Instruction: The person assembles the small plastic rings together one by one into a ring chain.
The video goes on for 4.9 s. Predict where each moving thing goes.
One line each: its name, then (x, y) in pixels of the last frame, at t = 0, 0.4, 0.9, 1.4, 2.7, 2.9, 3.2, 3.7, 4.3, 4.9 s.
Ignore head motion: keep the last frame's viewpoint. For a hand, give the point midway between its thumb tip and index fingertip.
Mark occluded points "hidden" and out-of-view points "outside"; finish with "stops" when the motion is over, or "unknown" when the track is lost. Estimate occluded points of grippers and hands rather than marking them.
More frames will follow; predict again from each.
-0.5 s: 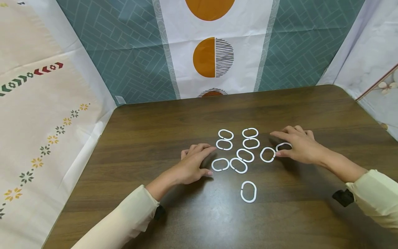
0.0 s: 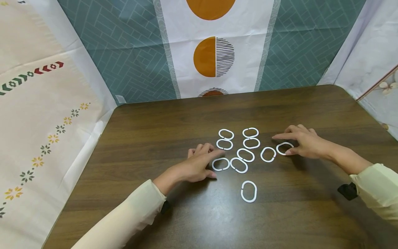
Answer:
white plastic ring: (221, 164) (221, 165) (221, 164) (221, 166) (218, 166) (218, 166) (217, 164) (222, 161) (230, 160) (231, 160)
white plastic ring: (285, 148) (285, 148) (285, 148) (286, 147) (285, 147) (284, 145) (274, 142) (257, 143) (242, 149) (238, 150)
left hand: (220, 164) (224, 166) (221, 167) (222, 166) (220, 169) (220, 169) (220, 165) (225, 161) (232, 159) (233, 157)
right hand: (278, 146) (281, 148) (281, 150) (282, 149) (278, 148) (275, 146) (267, 142) (252, 143) (237, 149) (233, 150)

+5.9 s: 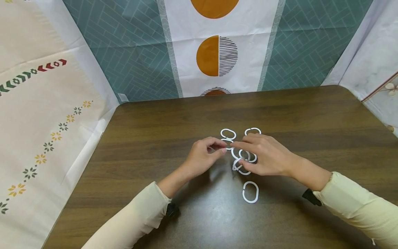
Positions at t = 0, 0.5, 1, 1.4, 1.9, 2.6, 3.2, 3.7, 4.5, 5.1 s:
white plastic ring: (237, 165) (236, 166) (236, 160) (226, 156) (227, 154) (225, 153) (225, 153) (226, 156) stops
white plastic ring: (239, 153) (236, 155) (233, 154) (227, 142) (226, 140) (224, 138) (223, 139) (225, 143) (229, 145) (230, 148)
white plastic ring: (270, 155) (270, 155) (270, 155) (270, 155) (270, 155) (270, 155) (271, 156) (257, 149) (240, 144) (230, 145)
left hand: (225, 148) (229, 156) (227, 157) (226, 156) (226, 153) (223, 152) (223, 152) (225, 155) stops
right hand: (235, 154) (233, 156) (237, 149) (252, 140) (262, 145) (266, 158) (266, 156) (254, 150) (237, 145) (227, 146)

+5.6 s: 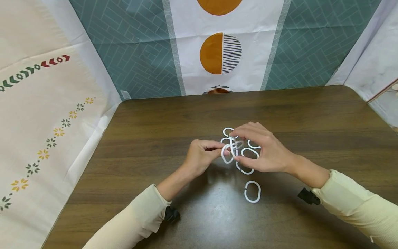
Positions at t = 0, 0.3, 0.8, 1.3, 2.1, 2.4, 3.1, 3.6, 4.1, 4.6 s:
white plastic ring: (228, 154) (230, 159) (228, 166) (234, 164) (232, 165) (224, 164) stops
white plastic ring: (235, 146) (235, 150) (233, 154) (233, 155) (232, 156) (228, 154) stops
white plastic ring: (233, 147) (236, 142) (234, 143) (233, 146) (228, 143) (228, 143) (225, 142) stops
left hand: (227, 152) (228, 157) (225, 150) (228, 148) (223, 147) (222, 147) stops
right hand: (231, 147) (233, 142) (231, 143) (229, 146) (234, 137) (245, 132) (256, 128) (256, 131) (255, 132) (259, 129)

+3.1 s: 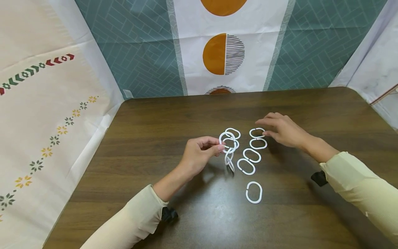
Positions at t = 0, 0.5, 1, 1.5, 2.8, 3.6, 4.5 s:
white plastic ring: (230, 165) (229, 163) (229, 163) (228, 163) (227, 161) (227, 161) (223, 159)
white plastic ring: (257, 133) (257, 132) (258, 132) (257, 128) (248, 122) (239, 131) (234, 137)
right hand: (259, 129) (259, 132) (257, 133) (262, 130) (254, 121) (246, 129) (241, 135)

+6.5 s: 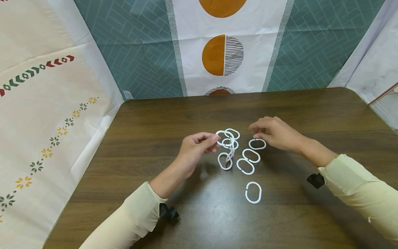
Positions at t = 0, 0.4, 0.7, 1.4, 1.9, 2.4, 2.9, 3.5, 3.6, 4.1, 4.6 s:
white plastic ring: (225, 161) (226, 161) (226, 161) (226, 162) (226, 161) (226, 160) (227, 158) (228, 156) stops
white plastic ring: (257, 144) (257, 144) (257, 144) (255, 138) (253, 135) (246, 133) (237, 139) (230, 139) (231, 138) (233, 134) (231, 131)
right hand: (250, 133) (254, 140) (254, 145) (257, 141) (256, 135) (252, 134) (242, 140) (237, 138) (237, 137) (238, 135) (234, 134)

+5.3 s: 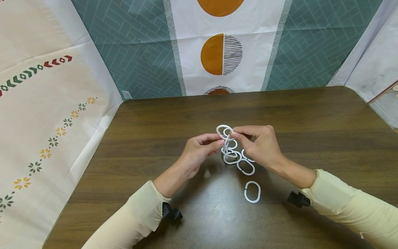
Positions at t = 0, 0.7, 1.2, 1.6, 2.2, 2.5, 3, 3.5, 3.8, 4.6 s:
white plastic ring: (226, 143) (216, 144) (215, 145) (215, 145) (215, 146) (216, 146) (216, 146) (216, 147) stops
white plastic ring: (250, 155) (250, 155) (250, 155) (250, 155) (250, 155) (251, 154) (252, 154) (248, 141) (248, 134) (231, 128)
left hand: (221, 140) (210, 134) (208, 134) (209, 134) (210, 135) (210, 135) (210, 135) (211, 136) stops
right hand: (229, 135) (234, 140) (244, 142) (245, 147) (245, 155) (246, 157) (246, 156) (243, 142) (242, 136) (225, 129)

